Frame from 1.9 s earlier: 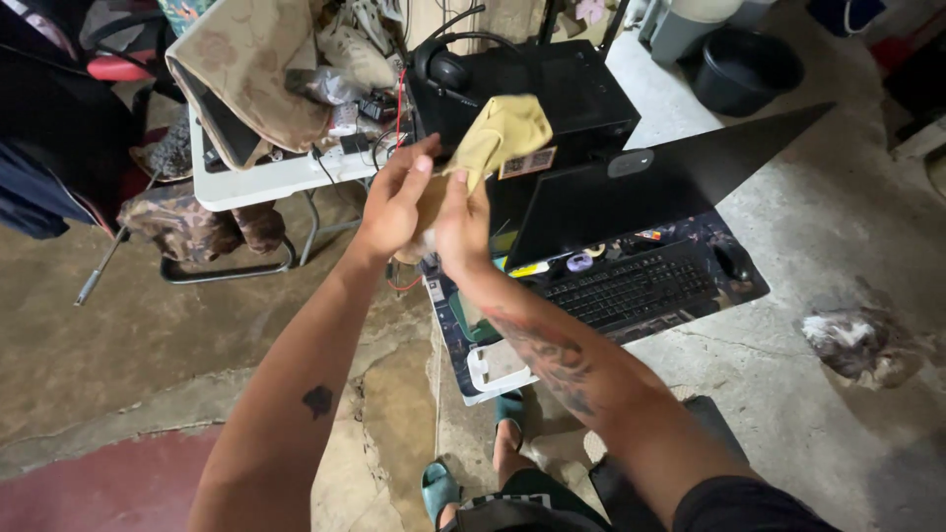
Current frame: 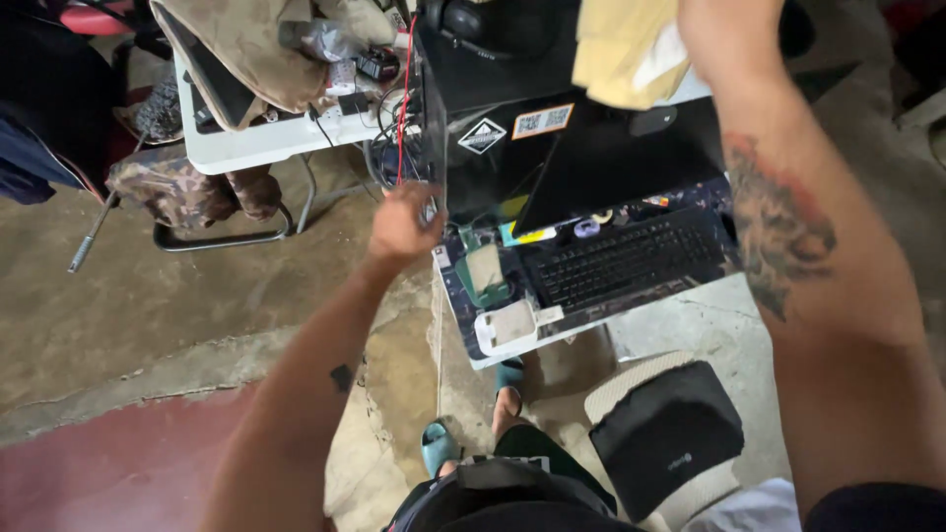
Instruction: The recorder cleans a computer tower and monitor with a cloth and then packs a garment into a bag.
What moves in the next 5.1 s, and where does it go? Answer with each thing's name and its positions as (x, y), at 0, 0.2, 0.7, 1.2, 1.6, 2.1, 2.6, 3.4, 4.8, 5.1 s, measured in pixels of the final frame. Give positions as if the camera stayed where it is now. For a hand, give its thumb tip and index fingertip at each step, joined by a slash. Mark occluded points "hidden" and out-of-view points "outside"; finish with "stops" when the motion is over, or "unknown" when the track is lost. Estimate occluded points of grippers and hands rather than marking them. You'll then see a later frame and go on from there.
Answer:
yellow cloth: hidden (580, 113) (529, 215) (464, 236) (399, 253) (351, 259) (334, 218) (267, 150) (294, 189) (373, 249)
green phone stand: (483, 270) (483, 270) (487, 273) (424, 299) (302, 324) (147, 288) (135, 212) (159, 141) (202, 127) (202, 127)
left hand: (441, 212)/(439, 187) (462, 265)/(460, 249) (459, 260)/(460, 258) (409, 276)/(406, 265) (316, 286)/(319, 279) (212, 261)/(214, 253) (176, 207)/(180, 201) (186, 147)/(192, 144) (278, 213)/(279, 212) (369, 279)/(371, 276)

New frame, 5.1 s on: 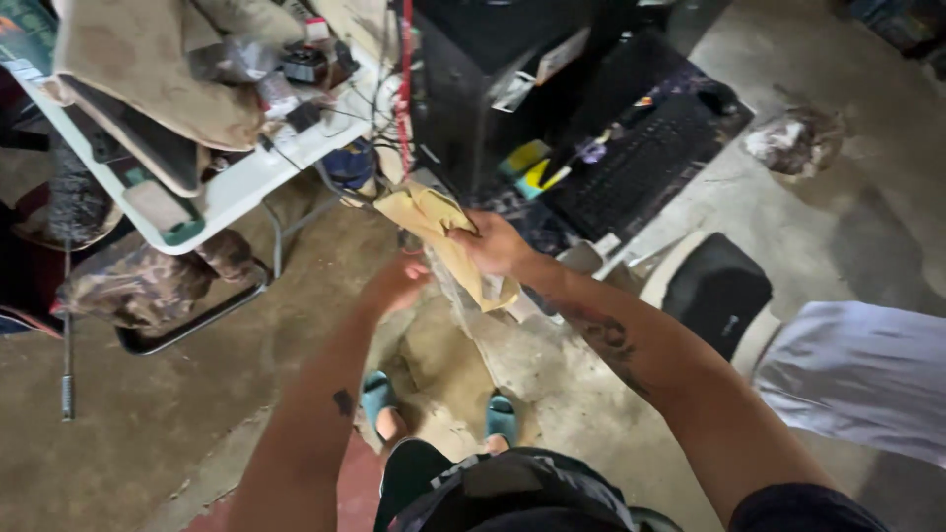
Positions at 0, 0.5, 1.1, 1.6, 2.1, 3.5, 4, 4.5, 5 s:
yellow cloth: (445, 239) (587, 237) (586, 229) (480, 206) (347, 183) (318, 157) (350, 180) (468, 154) (567, 7)
white phone stand: hidden (567, 303) (568, 302) (429, 271) (278, 225) (251, 180) (235, 159) stops
left hand: (430, 277)/(426, 275) (583, 291)/(572, 255) (593, 271)/(580, 246) (440, 283)/(410, 250) (281, 218)/(240, 219) (256, 172)/(218, 177) (288, 165)/(294, 158) (377, 151)/(377, 146) (455, 72)/(442, 48)
right hand: (450, 236)/(450, 229) (594, 238)/(592, 231) (597, 228)/(594, 221) (489, 195)/(485, 189) (351, 171)/(352, 169) (320, 145)/(330, 147) (356, 177)/(355, 171) (488, 155)/(478, 139) (579, 22)/(575, 9)

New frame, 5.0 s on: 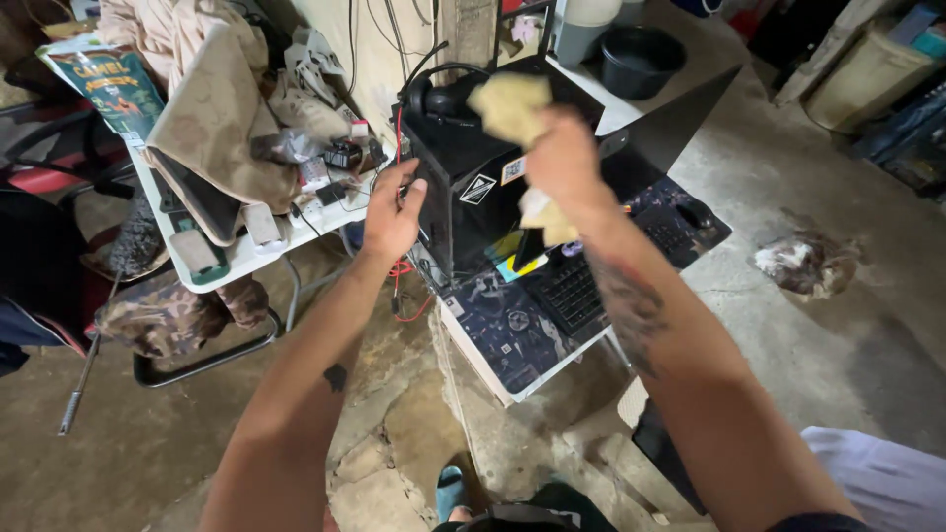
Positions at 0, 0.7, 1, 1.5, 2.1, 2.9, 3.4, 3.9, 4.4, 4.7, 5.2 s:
yellow cloth: (525, 140) (589, 176) (693, 124) (624, 116) (644, 129) (643, 125) (637, 136) (688, 112) (665, 112) (663, 124) (623, 191)
left hand: (419, 184)/(412, 164) (449, 163)/(454, 154) (571, 160)/(569, 138) (621, 153)/(613, 133) (618, 147)/(615, 140) (620, 146)/(611, 141) (620, 145)/(612, 140) (617, 143)/(609, 136) (623, 139)/(620, 128) stops
right hand: (535, 153)/(532, 142) (601, 170)/(590, 149) (703, 136)/(701, 108) (630, 146)/(620, 113) (614, 156)/(608, 127) (633, 151)/(636, 116) (635, 134)/(631, 113) (690, 91)/(698, 82) (658, 108)/(670, 94) (635, 141)/(672, 117) (632, 179)/(632, 190)

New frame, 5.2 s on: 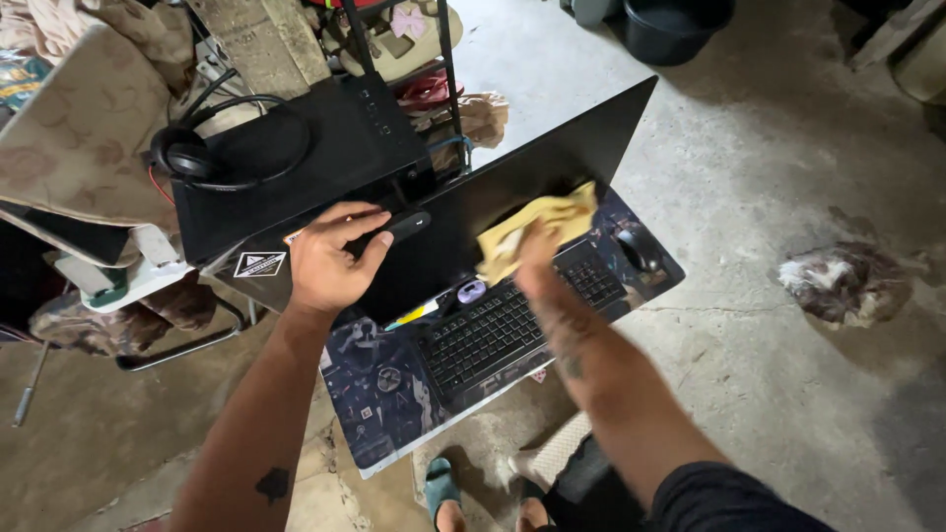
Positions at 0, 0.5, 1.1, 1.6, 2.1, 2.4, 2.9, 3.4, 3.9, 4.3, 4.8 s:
yellow cloth: (535, 231) (486, 255) (396, 301) (500, 203) (390, 242) (418, 244) (421, 261) (373, 213) (377, 278) (383, 266) (358, 278)
left hand: (384, 236)/(385, 216) (382, 240)/(382, 220) (383, 246)/(386, 224) (376, 254)/(382, 234) (371, 257)/(369, 220) (347, 245)/(302, 191) (407, 260)/(395, 244) (306, 221)/(311, 219) (360, 275)/(361, 219) (376, 272)/(368, 245) (324, 265)/(340, 249)
right hand: (541, 218)/(552, 227) (497, 246)/(489, 251) (405, 284)/(389, 288) (508, 195)/(519, 174) (385, 270)/(378, 239) (393, 268)/(382, 234) (433, 234)/(435, 207) (431, 226)/(415, 183) (407, 312)/(365, 281) (405, 276)/(375, 245) (406, 274)/(375, 245)

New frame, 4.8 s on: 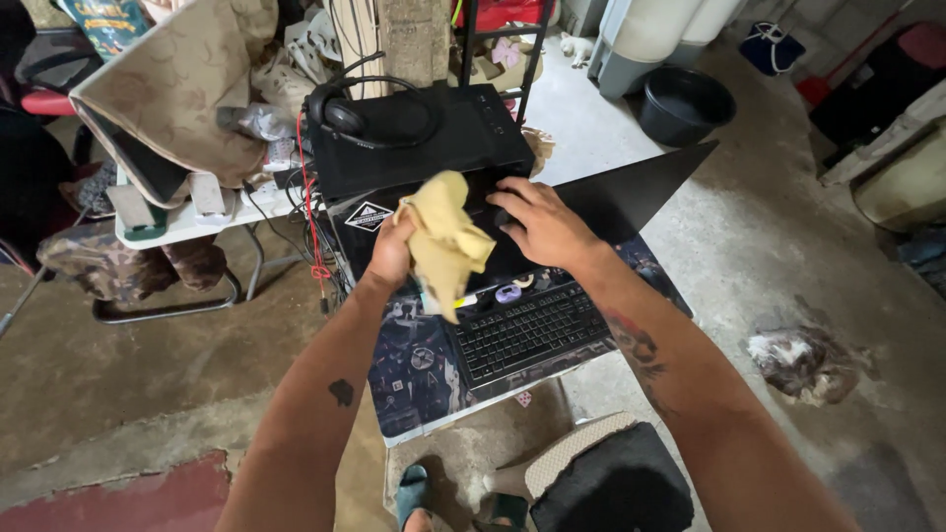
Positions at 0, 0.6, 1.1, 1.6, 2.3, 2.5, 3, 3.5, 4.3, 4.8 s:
yellow cloth: (443, 236) (429, 214) (419, 204) (418, 223) (416, 219) (435, 205) (431, 223) (466, 301) (611, 313) (590, 319)
left hand: (419, 219)/(433, 209) (421, 194)/(441, 199) (425, 205)/(439, 200) (410, 258)/(417, 236) (470, 222)/(462, 174) (473, 231)/(465, 180) (429, 218)/(426, 204) (434, 284)/(439, 273) (501, 347)/(489, 318) (477, 348)/(455, 331)
right hand: (506, 230)/(490, 199) (507, 223)/(489, 193) (509, 218)/(492, 189) (513, 218)/(495, 188) (516, 220)/(498, 191) (518, 219)/(498, 190) (519, 221)/(502, 186) (530, 244)/(525, 194) (625, 293)/(626, 277) (584, 319)/(596, 289)

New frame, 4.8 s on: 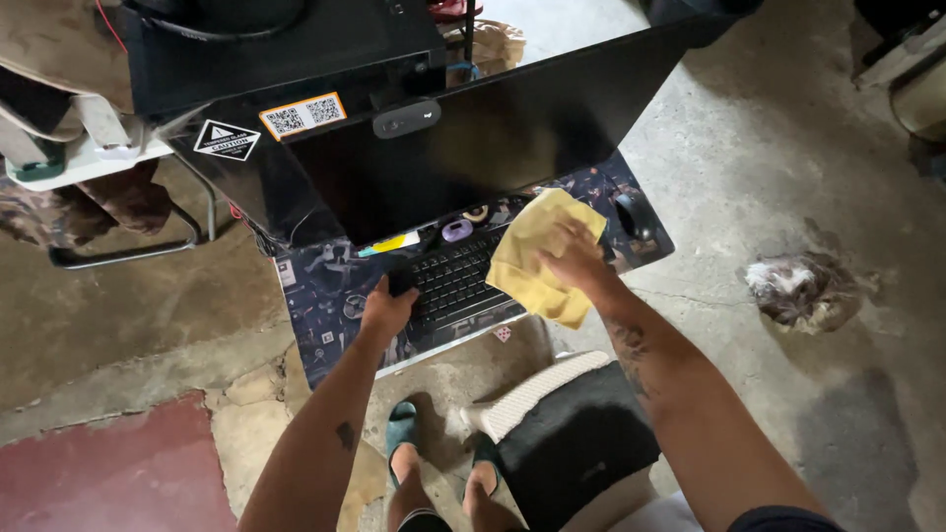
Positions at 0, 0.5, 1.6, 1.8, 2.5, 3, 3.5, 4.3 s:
yellow cloth: (544, 256) (553, 255) (544, 250) (459, 285) (586, 239) (480, 287) (465, 282) (434, 298)
left hand: (416, 291)/(393, 273) (388, 280)/(399, 294) (369, 269)/(388, 277) (372, 269)/(392, 277) (375, 270)/(395, 280) (380, 269)/(393, 283) (368, 271)/(409, 282) (354, 271)/(410, 270)
right hand: (537, 255)/(553, 222) (559, 260)/(587, 219) (513, 266)/(522, 232) (442, 309)/(429, 276) (559, 239)/(573, 211) (441, 311)/(445, 272) (444, 305)/(433, 267) (419, 324)/(405, 278)

